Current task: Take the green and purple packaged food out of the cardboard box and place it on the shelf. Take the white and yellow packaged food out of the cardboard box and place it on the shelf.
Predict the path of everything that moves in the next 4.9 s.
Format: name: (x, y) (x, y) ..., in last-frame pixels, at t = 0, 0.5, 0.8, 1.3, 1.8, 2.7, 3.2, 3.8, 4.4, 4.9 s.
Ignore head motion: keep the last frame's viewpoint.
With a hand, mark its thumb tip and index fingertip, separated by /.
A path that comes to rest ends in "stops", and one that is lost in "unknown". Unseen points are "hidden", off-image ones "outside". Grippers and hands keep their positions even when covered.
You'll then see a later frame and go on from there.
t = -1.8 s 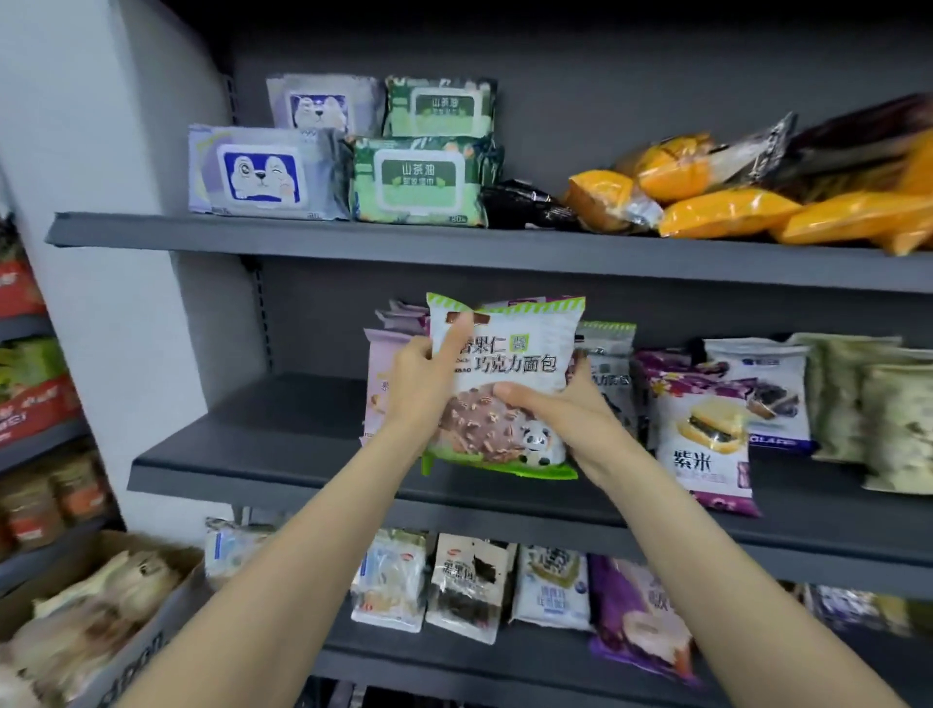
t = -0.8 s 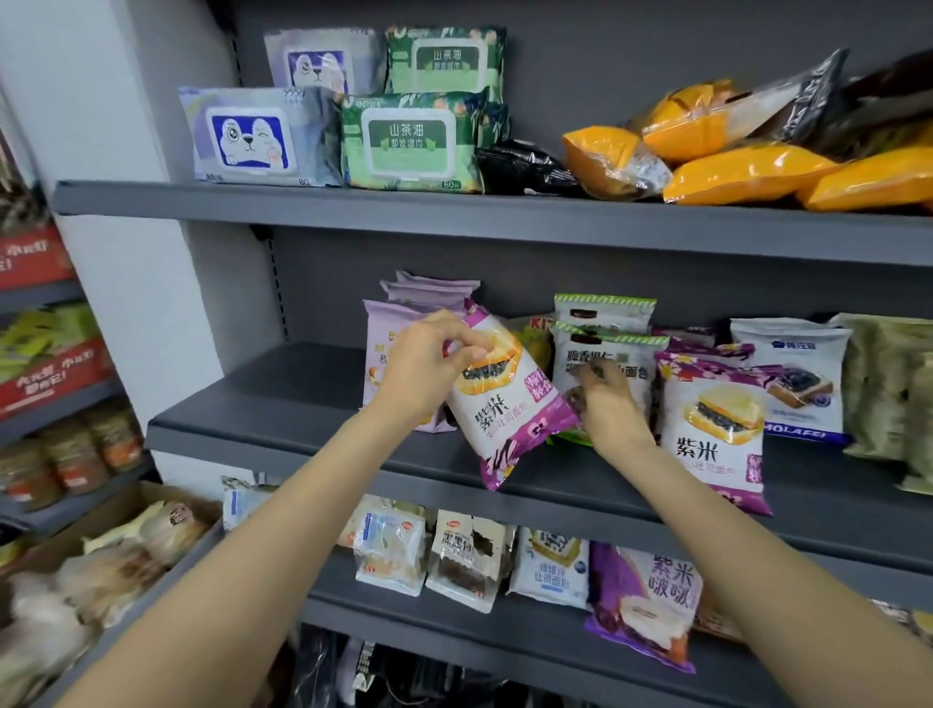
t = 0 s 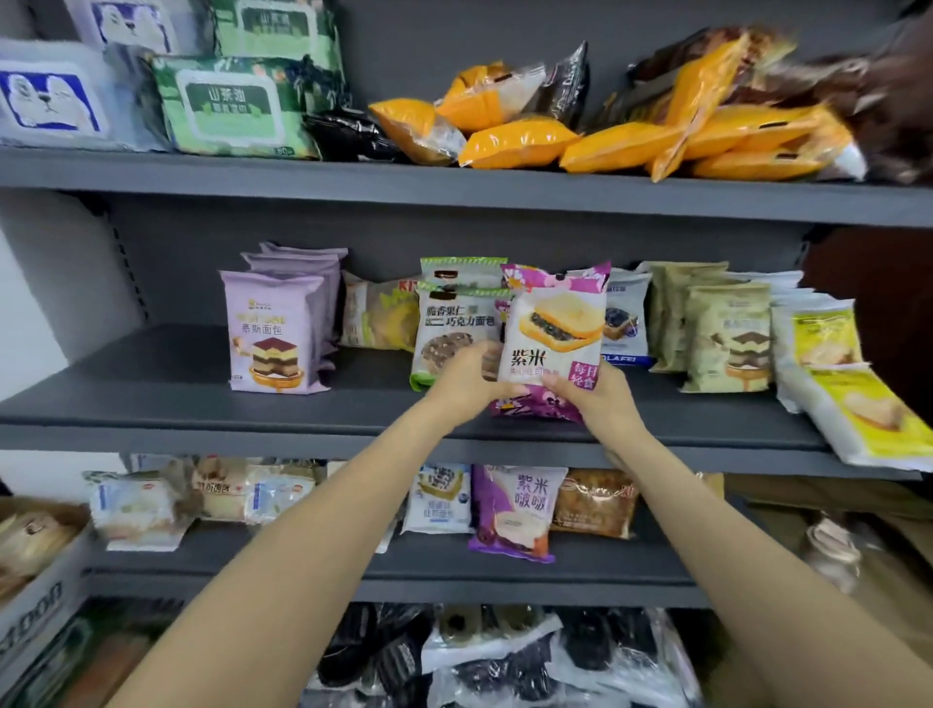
purple and white rice sandwich pack: (554, 339) (536, 371) (539, 374) stops
white and yellow bread pack: hidden hidden hidden hidden outside outside outside outside (59, 333) (236, 284)
white and yellow pineapple bun pack: hidden hidden hidden hidden outside outside outside outside outside (132, 328)
left hand: (525, 391)/(504, 353) (525, 400)/(504, 396) (533, 398)/(513, 393) (391, 387)/(393, 384) outside outside outside outside (29, 331)/outside (185, 288)/(156, 295)
right hand: (541, 376)/(549, 362) (542, 406)/(569, 378) (549, 400)/(584, 368) (430, 394)/(418, 382) outside outside outside outside (123, 348)/(144, 276) (249, 280)/(284, 242)

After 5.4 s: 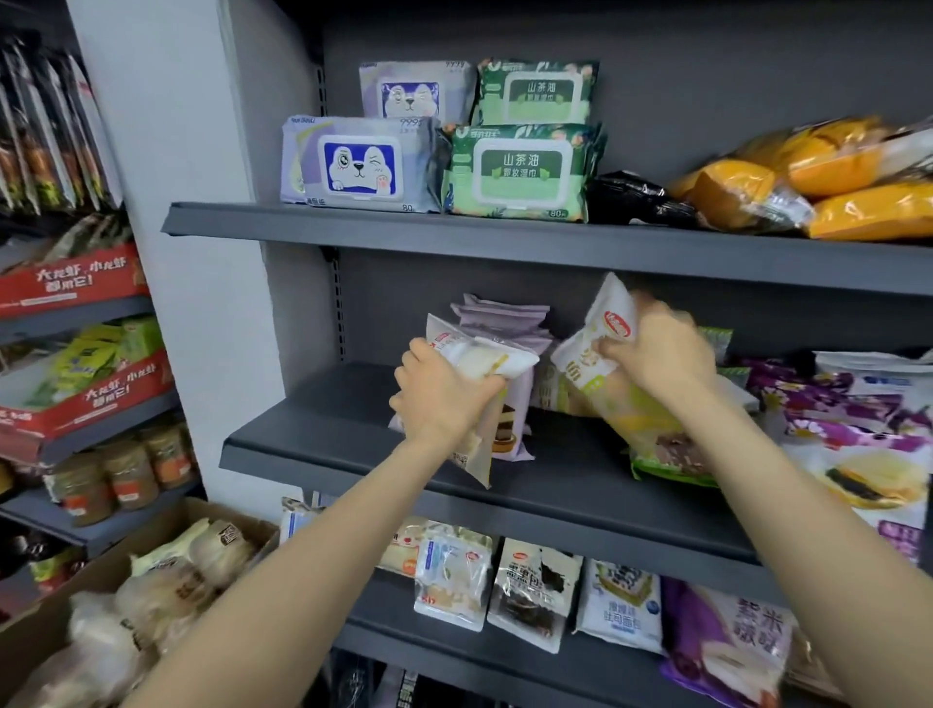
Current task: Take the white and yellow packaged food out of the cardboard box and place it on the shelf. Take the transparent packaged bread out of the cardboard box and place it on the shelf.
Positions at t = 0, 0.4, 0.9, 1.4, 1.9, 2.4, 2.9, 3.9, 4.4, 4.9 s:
white and yellow bread pack: (620, 375) (575, 385) (564, 394) (560, 407) (554, 424) hidden hidden hidden hidden hidden
white and yellow pineapple bun pack: (474, 387) (486, 387) (485, 399) (525, 385) (568, 369) (569, 412) (588, 428) stops
bread in clear bag: hidden hidden hidden hidden hidden hidden hidden (145, 594) (150, 558) outside
bread in clear bag: hidden hidden hidden hidden hidden hidden hidden (101, 642) (96, 606) outside
left hand: (505, 372)/(434, 353) (515, 385)/(449, 363) (514, 398)/(455, 370) (513, 334)/(529, 348) (517, 368)/(474, 345) (495, 430)/(487, 360) (430, 399)/(430, 375) (91, 593)/(80, 618) (66, 579)/(79, 597) outside
right hand: (599, 341)/(631, 317) (542, 373)/(538, 334) (548, 372)/(557, 329) (570, 368)/(535, 374) (577, 383)/(588, 318) (573, 444)/(568, 378) (480, 394)/(475, 360) (138, 614)/(142, 558) (154, 546)/(171, 525) (36, 463)/(52, 435)

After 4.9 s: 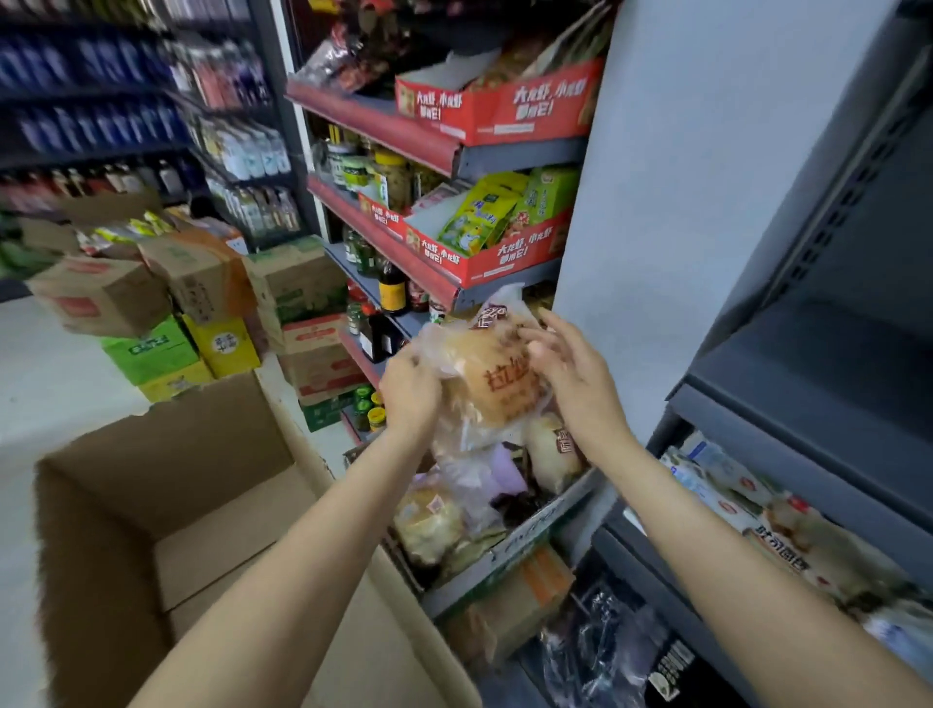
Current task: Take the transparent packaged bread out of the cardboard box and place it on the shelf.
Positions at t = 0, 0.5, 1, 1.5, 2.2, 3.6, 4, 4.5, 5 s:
bread in clear bag: (493, 372) (714, 293) outside outside outside hidden hidden hidden hidden
bread in clear bag: (448, 409) (559, 327) (698, 262) (773, 282) (762, 309) outside stops
bread in clear bag: (430, 518) (430, 518) (430, 518) (430, 518) (430, 518) (430, 518) (430, 518) (450, 482) (479, 418)
left hand: (426, 345)/(444, 371) (562, 238)/(579, 261) (767, 147)/(793, 156) (920, 137)/(918, 182) (930, 158)/outside (679, 300)/(684, 285) (457, 422)/(455, 431) (453, 524)/(432, 466) (477, 421)/(446, 405)
right hand: (522, 341)/(526, 306) (731, 263)/(694, 264) outside outside outside (758, 302)/(747, 271) (512, 430)/(511, 424) (451, 474)/(457, 484) (527, 457)/(554, 421)

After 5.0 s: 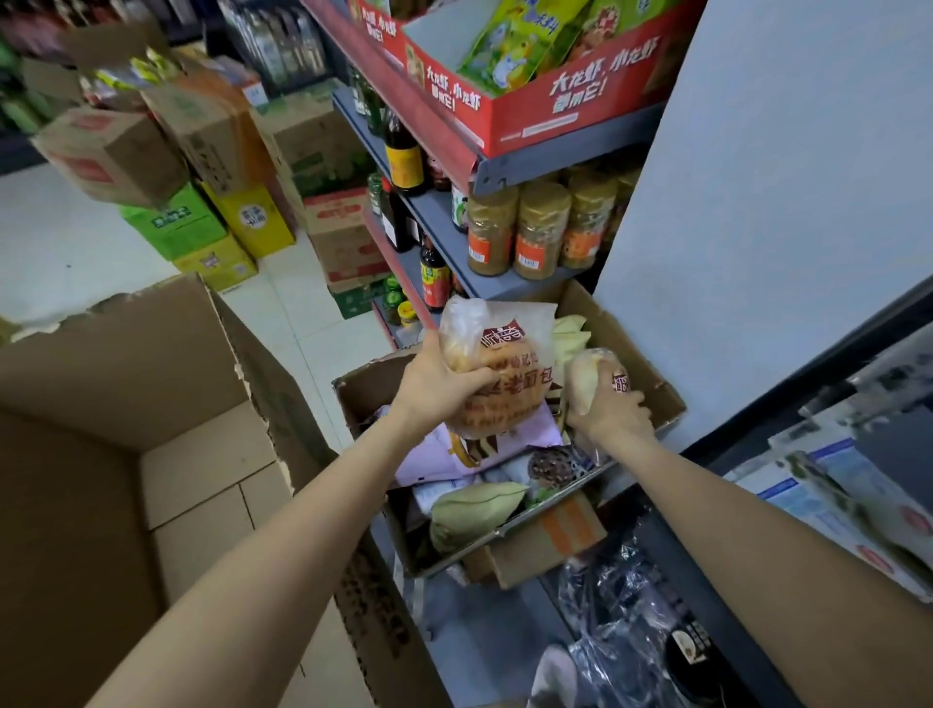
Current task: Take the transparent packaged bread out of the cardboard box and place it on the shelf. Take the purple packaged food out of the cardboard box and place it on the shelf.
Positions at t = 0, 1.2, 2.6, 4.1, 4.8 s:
bread in clear bag: (496, 368) hidden outside hidden hidden
bread in clear bag: (598, 387) hidden outside hidden hidden
lilac mousse bread pack: (496, 441) (496, 441) (496, 441) (496, 441) (493, 415)

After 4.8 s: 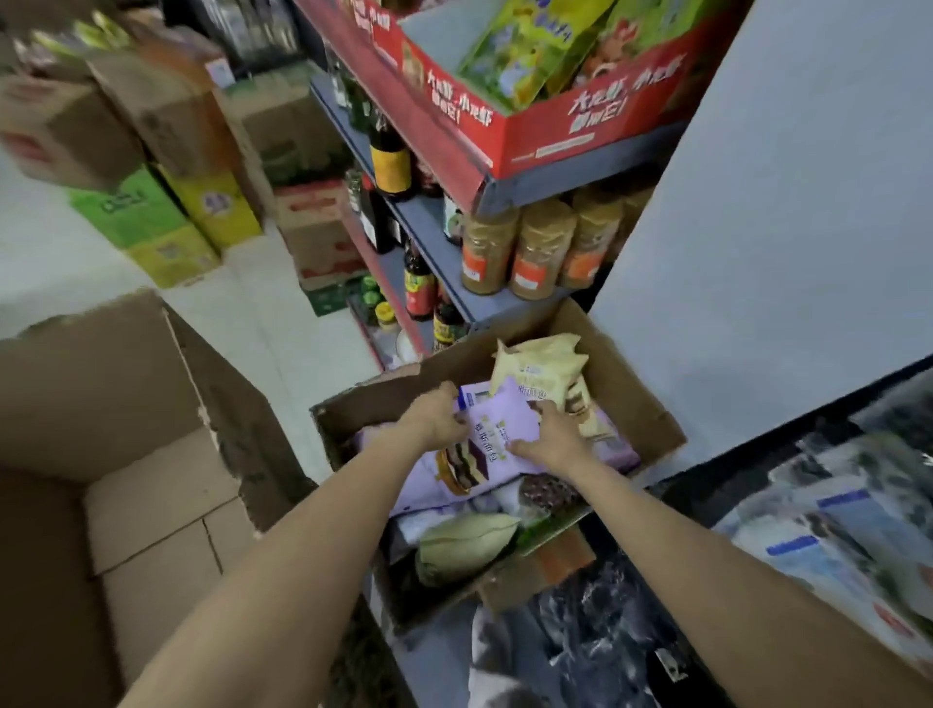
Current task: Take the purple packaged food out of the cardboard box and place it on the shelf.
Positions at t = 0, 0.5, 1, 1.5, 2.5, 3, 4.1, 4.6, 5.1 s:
lilac mousse bread pack: (485, 442) (482, 437) (480, 422) (520, 382) hidden hidden hidden hidden hidden
lilac mousse bread pack: (413, 479) (413, 475) (417, 461) (432, 409) hidden hidden hidden hidden hidden
left hand: (466, 420)/(450, 404) (426, 433)/(373, 424) (429, 453)/(379, 454) (453, 419)/(394, 399) unknown
right hand: (504, 446)/(538, 407) (496, 427)/(509, 416) (489, 418)/(518, 406) (532, 374)/(549, 352) unknown

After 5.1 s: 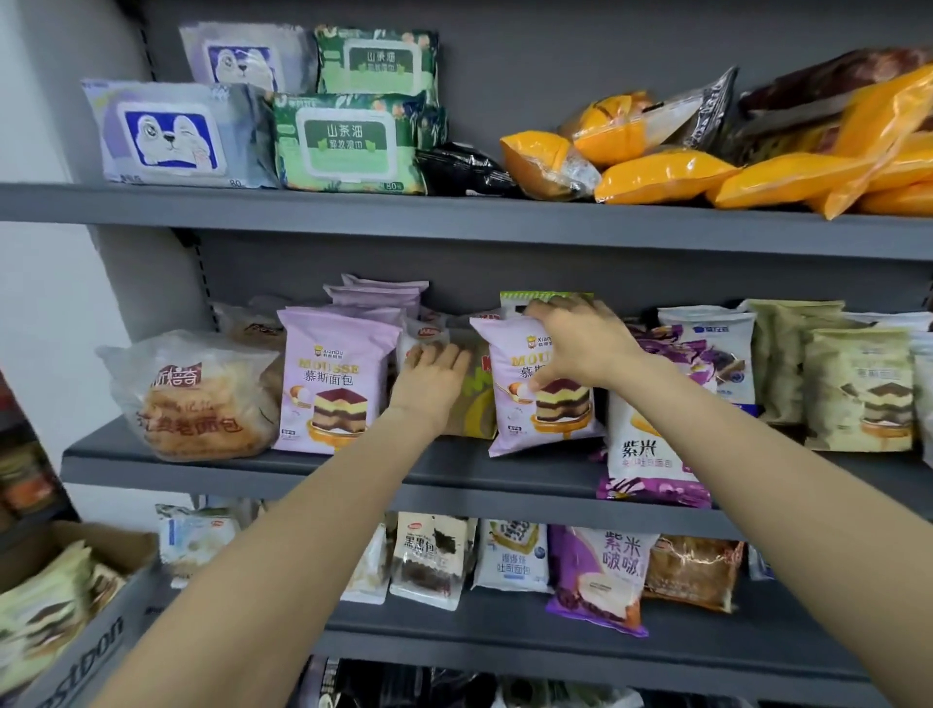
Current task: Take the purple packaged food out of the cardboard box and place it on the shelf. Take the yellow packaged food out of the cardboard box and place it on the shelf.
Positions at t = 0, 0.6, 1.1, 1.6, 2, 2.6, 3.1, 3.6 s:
white and yellow pineapple bun pack: (459, 390) (460, 390) (431, 398) stops
yellow mousse bread pack: (41, 620) (41, 620) (41, 620) (41, 620) (14, 614) (32, 650) outside (114, 475)
yellow mousse bread pack: (102, 587) (102, 587) (102, 587) (102, 587) (102, 587) (84, 598) (46, 547) (232, 445)
left hand: (445, 395)/(462, 344) (453, 404)/(457, 349) (397, 340)/(408, 332) outside outside (15, 641)/(11, 636) outside (73, 484)/(84, 475)
right hand: (526, 389)/(525, 310) (524, 387)/(498, 317) (448, 368)/(436, 342) (44, 547)/(33, 546) (5, 618)/(58, 577) (5, 622)/(67, 596) outside/(9, 543) (156, 489)/(197, 430)

